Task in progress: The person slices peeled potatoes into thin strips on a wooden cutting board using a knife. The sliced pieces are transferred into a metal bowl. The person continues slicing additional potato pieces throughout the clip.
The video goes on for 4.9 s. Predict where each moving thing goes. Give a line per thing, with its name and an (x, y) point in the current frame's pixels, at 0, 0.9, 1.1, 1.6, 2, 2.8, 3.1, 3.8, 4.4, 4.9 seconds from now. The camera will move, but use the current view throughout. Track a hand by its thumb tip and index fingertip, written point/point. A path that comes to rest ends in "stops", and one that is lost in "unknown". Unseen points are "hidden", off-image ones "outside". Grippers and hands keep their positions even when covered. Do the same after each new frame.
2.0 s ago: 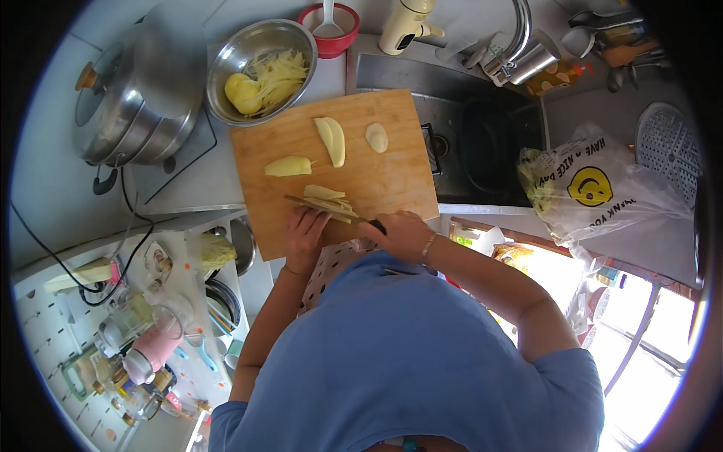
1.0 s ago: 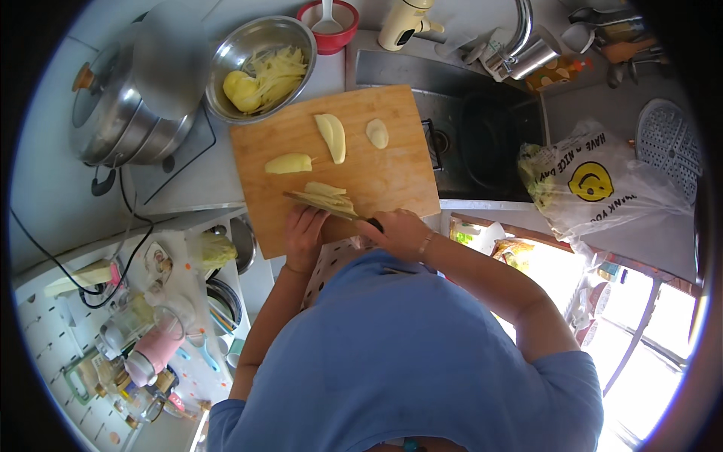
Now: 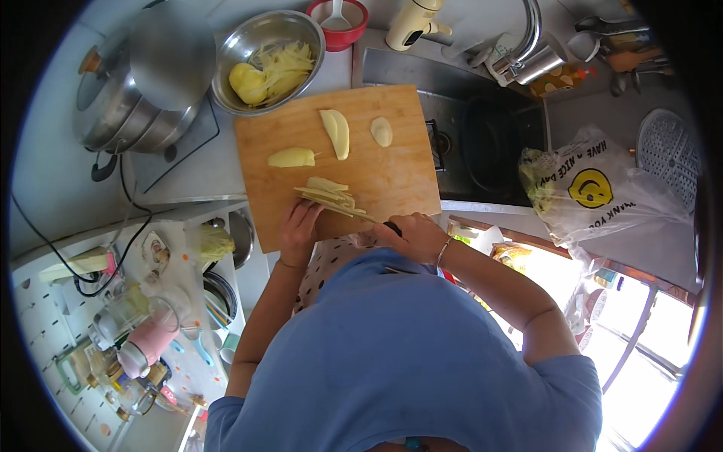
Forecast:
kitchen knife with black handle: (349, 212) (326, 202) (348, 209) (331, 208) (344, 213) (337, 209) (335, 208) (333, 207) (338, 190) (338, 203)
left hand: (312, 212)/(321, 202) (309, 212)/(317, 203) (303, 212)/(310, 204) (304, 211)/(311, 203) (304, 212)/(311, 203) (304, 211)/(311, 204) (303, 211)/(310, 204) (306, 211)/(312, 203) (303, 206)/(308, 198) (294, 212)/(302, 200)
right hand: (374, 229)/(387, 237) (348, 219)/(363, 230) (371, 224)/(386, 239) (354, 227)/(370, 233) (367, 227)/(381, 237) (362, 222)/(379, 237) (362, 222)/(379, 239) (357, 223)/(373, 231) (364, 207)/(377, 227) (366, 220)/(382, 235)

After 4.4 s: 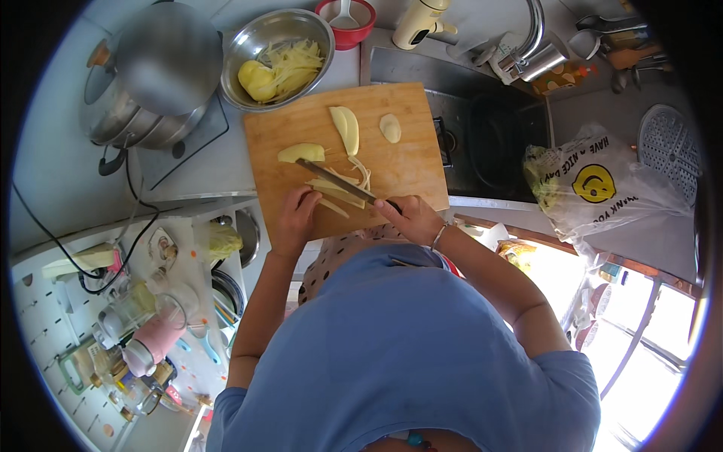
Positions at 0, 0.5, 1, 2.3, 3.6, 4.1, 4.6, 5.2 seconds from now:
kitchen knife with black handle: (348, 185) (348, 199) (347, 199) (345, 196) (348, 200) (347, 204) (336, 200) (323, 186)
bunch of thin potato strips: (337, 198) (334, 196) (333, 196) (328, 201) (331, 200) (334, 200) (332, 196) (325, 184)
left hand: (313, 201)/(318, 194) (304, 208)/(312, 195) (302, 206)/(310, 194) (304, 204)/(311, 195) (306, 199)/(305, 192) (305, 203)/(309, 197) (305, 203)/(309, 198) (300, 207)/(294, 201)
right hand: (375, 201)/(387, 222) (376, 214)/(392, 230) (371, 215)/(387, 231) (370, 212)/(388, 232) (374, 217)/(392, 234) (372, 218)/(389, 234) (360, 214)/(378, 227) (357, 211)/(378, 198)

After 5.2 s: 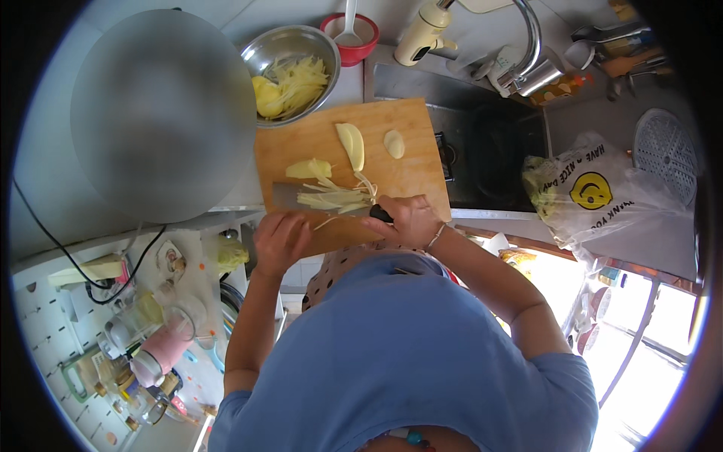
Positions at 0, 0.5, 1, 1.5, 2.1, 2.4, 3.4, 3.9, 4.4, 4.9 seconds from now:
kitchen knife with black handle: (331, 201) (350, 157) (315, 106) (396, 150) (393, 200) (356, 236) (374, 208) (341, 207) stops
bunch of thin potato strips: (332, 199) (333, 155) (277, 89) hidden hidden hidden hidden hidden hidden hidden
loose pile of potato strips: hidden (345, 201) (345, 201) (345, 201) (345, 201) (345, 201) (363, 183) stops
short peeled potato wedge: (308, 169) (308, 169) (308, 169) (308, 169) (311, 169) (307, 164) (339, 212) (333, 209) stops
left hand: (308, 221)/(303, 216) (344, 175)/(332, 124) (291, 70)/(289, 63) (283, 110)/(282, 105) (301, 180)/(305, 155) (298, 176)/(299, 156) (336, 223)/(345, 204) (338, 224)/(344, 212) stops
right hand: (364, 225)/(383, 212) (363, 185)/(388, 157) (343, 127)/(369, 103) (419, 174)/(427, 194) (419, 220)/(417, 240) (384, 244)/(388, 253) (398, 227)/(409, 242) (363, 228)/(377, 229) (366, 227)/(380, 233) (361, 222)/(377, 228)

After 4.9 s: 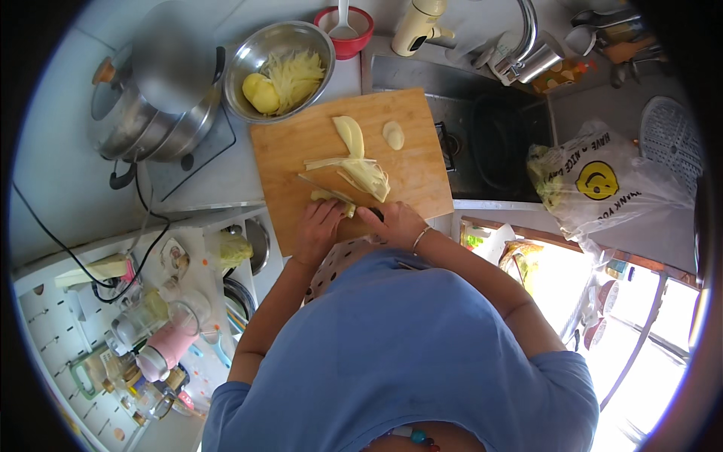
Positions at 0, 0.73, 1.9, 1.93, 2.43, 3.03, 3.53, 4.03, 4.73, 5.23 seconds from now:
kitchen knife with black handle: (339, 195) (339, 202) (344, 206) (339, 203) (344, 205) (330, 199) (327, 200) stops
left hand: (341, 215)/(343, 203) (339, 215)/(339, 205) (335, 214)/(339, 207) (335, 213)/(339, 206) (330, 213)/(338, 206) (328, 211)/(335, 206) (325, 211)/(332, 205) (324, 213)/(330, 207) stops
right hand: (362, 215)/(379, 220) (362, 223)/(378, 226) (360, 227)/(370, 224) (356, 225)/(366, 221) (363, 222)/(374, 227) (351, 218)/(365, 227) (350, 219)/(368, 227) (347, 220)/(360, 225) stops

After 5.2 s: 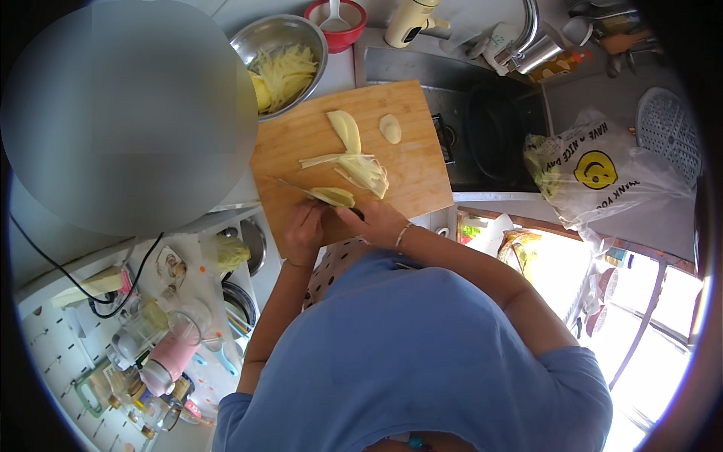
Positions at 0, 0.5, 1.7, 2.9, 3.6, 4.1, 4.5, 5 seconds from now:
kitchen knife with black handle: (320, 197) (341, 206) (329, 203) (303, 105) (361, 187) (415, 195) (395, 202) (370, 213)
short peeled potato wedge: (331, 197) (333, 199) (332, 199) (340, 204) (340, 204) (340, 204) (352, 204) (361, 188)
left hand: (317, 210)/(323, 204) (317, 210)/(325, 204) (316, 212)/(323, 206) (281, 67)/(274, 52) (316, 167)/(322, 155) (335, 138)/(335, 125) (331, 180)/(328, 163) (362, 169)/(347, 162)
right hand: (342, 217)/(356, 221) (368, 221)/(384, 238) (355, 217)/(372, 232) (333, 123)/(363, 97) (389, 213)/(415, 192) (440, 207)/(437, 242) (420, 213)/(408, 248) (384, 227)/(380, 266)

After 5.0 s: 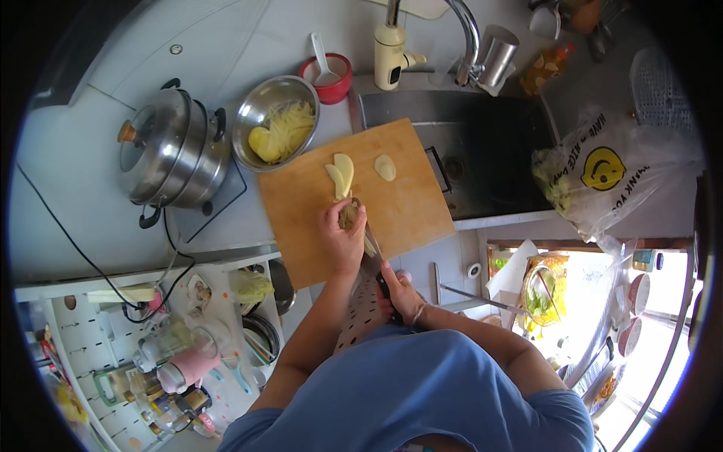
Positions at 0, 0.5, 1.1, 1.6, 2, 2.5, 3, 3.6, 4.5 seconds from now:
kitchen knife with black handle: (372, 246) (310, 127) (371, 110) (422, 181) (394, 217) (360, 211) (359, 214) (355, 218) (361, 223)
loose pile of potato strips: (350, 216) (294, 114) (294, 113) hidden hidden hidden hidden hidden hidden
short peeled potato wedge: (348, 220) (283, 112) hidden hidden hidden hidden hidden hidden hidden
long peeled potato wedge: (343, 173) (343, 173) (343, 173) (348, 188) (364, 219) stops
left hand: (362, 207)/(348, 201) (292, 96)/(284, 90) (310, 139)/(308, 117) (333, 189)/(346, 174) (352, 223)/(356, 209) (359, 224)/(359, 218) stops
right hand: (385, 258)/(384, 295) (323, 130)/(325, 173) (402, 119)/(396, 164) (440, 192)/(441, 229) (404, 225)/(421, 241) (381, 228)/(402, 236) (378, 232)/(400, 240) (379, 233)/(400, 241) (385, 240)/(404, 242)

